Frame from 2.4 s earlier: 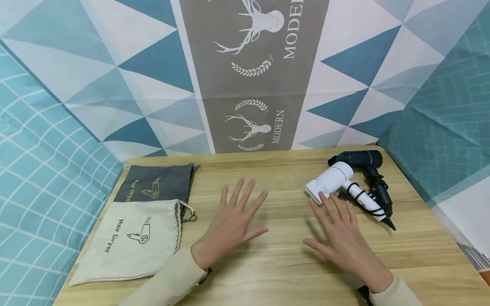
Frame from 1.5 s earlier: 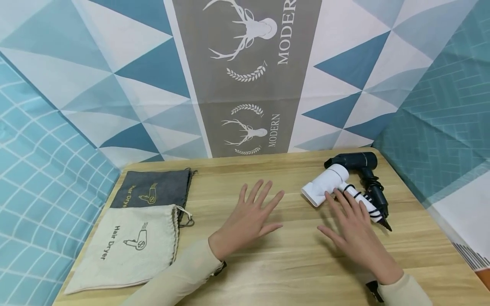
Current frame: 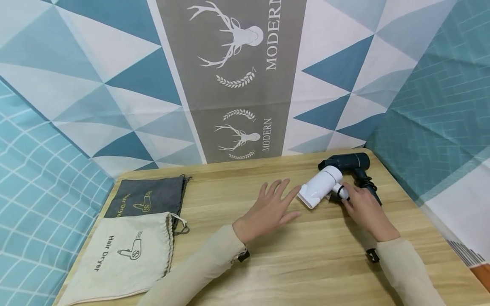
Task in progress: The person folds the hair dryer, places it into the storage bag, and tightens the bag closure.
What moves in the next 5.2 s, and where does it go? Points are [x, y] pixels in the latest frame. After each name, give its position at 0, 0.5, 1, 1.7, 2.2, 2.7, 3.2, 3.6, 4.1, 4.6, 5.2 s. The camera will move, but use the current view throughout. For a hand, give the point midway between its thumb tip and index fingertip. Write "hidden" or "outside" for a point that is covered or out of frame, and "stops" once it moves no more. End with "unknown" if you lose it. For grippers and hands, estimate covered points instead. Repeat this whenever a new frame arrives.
white folding hair dryer: [328, 186] [329, 186] [331, 186] [332, 185] [332, 186] [331, 186] [330, 186] [330, 180] [319, 177] [312, 174] [298, 183]
left hand: [297, 201] [302, 193] [315, 185] [317, 190] [316, 189] [316, 188] [315, 192] [316, 184] [308, 168] [307, 163] [293, 168]
right hand: [342, 193] [341, 192] [341, 192] [341, 192] [340, 192] [340, 193] [339, 193] [338, 188] [332, 184] [330, 184] [319, 194]

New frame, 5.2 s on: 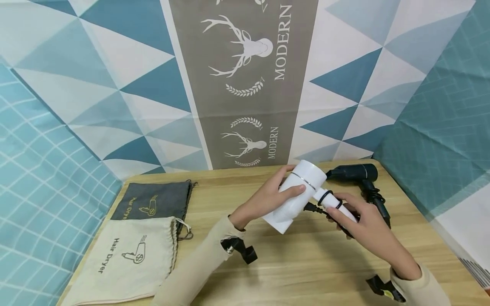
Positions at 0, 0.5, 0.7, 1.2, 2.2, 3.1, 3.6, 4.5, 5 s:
white folding hair dryer: [305, 193] [285, 211] [272, 213] [261, 219] [256, 217] [257, 216] [256, 215] [255, 217] [255, 219]
left hand: [299, 177] [279, 195] [265, 196] [252, 201] [245, 200] [246, 199] [243, 199] [240, 201] [240, 202]
right hand: [326, 204] [302, 219] [290, 220] [276, 224] [272, 223] [273, 221] [272, 220] [273, 217] [276, 214]

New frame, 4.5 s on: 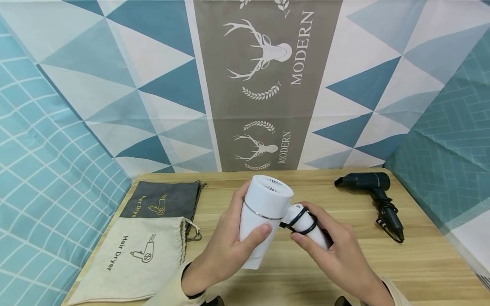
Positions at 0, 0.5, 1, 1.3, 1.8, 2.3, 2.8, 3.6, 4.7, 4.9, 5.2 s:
white folding hair dryer: [274, 221] [274, 223] [261, 240] [264, 242] [264, 241] [270, 248] [257, 239] [235, 227] [256, 215] [255, 219] [262, 217]
left hand: [261, 204] [260, 205] [253, 209] [253, 211] [250, 213] [252, 219] [229, 209] [195, 193] [221, 183] [211, 186] [198, 213]
right hand: [292, 222] [294, 218] [280, 231] [281, 232] [283, 232] [286, 232] [291, 220] [274, 246] [290, 230] [291, 231] [296, 231]

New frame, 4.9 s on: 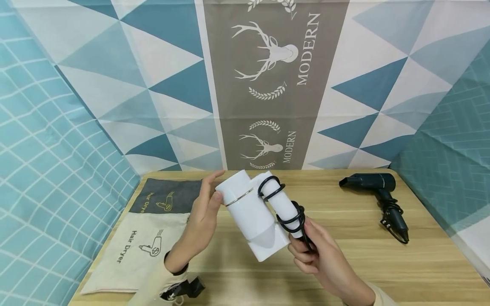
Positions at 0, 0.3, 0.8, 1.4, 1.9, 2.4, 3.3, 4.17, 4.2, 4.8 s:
white folding hair dryer: [260, 215] [267, 213] [270, 212] [269, 216] [286, 229] [292, 231] [317, 224] [296, 241] [296, 242] [288, 249]
cream drawstring bag: [142, 250] [142, 250] [140, 250] [141, 244] [155, 230] [189, 223] [247, 221] stops
left hand: [218, 183] [204, 209] [178, 259] [152, 239] [161, 214] [200, 200] [268, 236] [258, 206] [258, 206] [268, 216]
right hand: [295, 228] [300, 228] [303, 227] [300, 230] [315, 245] [320, 243] [344, 238] [326, 252] [325, 253] [308, 256]

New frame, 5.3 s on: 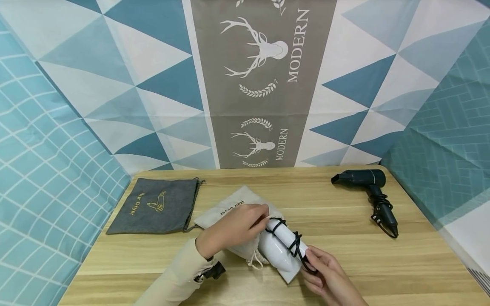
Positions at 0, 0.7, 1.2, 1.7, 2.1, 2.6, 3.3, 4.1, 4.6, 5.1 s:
white folding hair dryer: [282, 247] [280, 248] [279, 247] [279, 249] [277, 249] [284, 255] [291, 256] hidden hidden hidden
cream drawstring bag: [240, 220] [240, 221] [241, 220] [241, 221] [245, 218] [257, 213] [273, 225] [272, 224] [269, 223] [267, 225]
left hand: [261, 223] [260, 225] [259, 228] [261, 226] [268, 227] [281, 234] [287, 246] [297, 250] [292, 249] [292, 257]
right hand: [300, 256] [294, 257] [296, 257] [306, 264] [301, 261] [303, 262] [305, 260] [292, 252] [285, 251] [283, 252]

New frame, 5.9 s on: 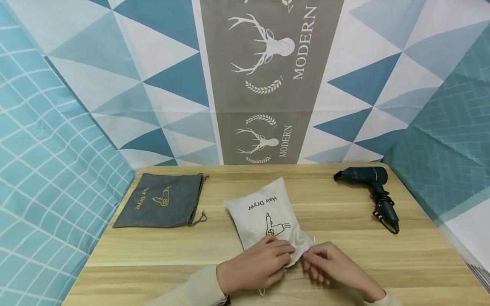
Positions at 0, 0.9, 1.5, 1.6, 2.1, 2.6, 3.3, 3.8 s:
left hand: [286, 269] [241, 279] [233, 269] [230, 271] [227, 247] [210, 254] [188, 258] [179, 257]
right hand: [300, 265] [304, 270] [305, 274] [305, 274] [308, 261] [313, 252] [328, 263] [339, 260]

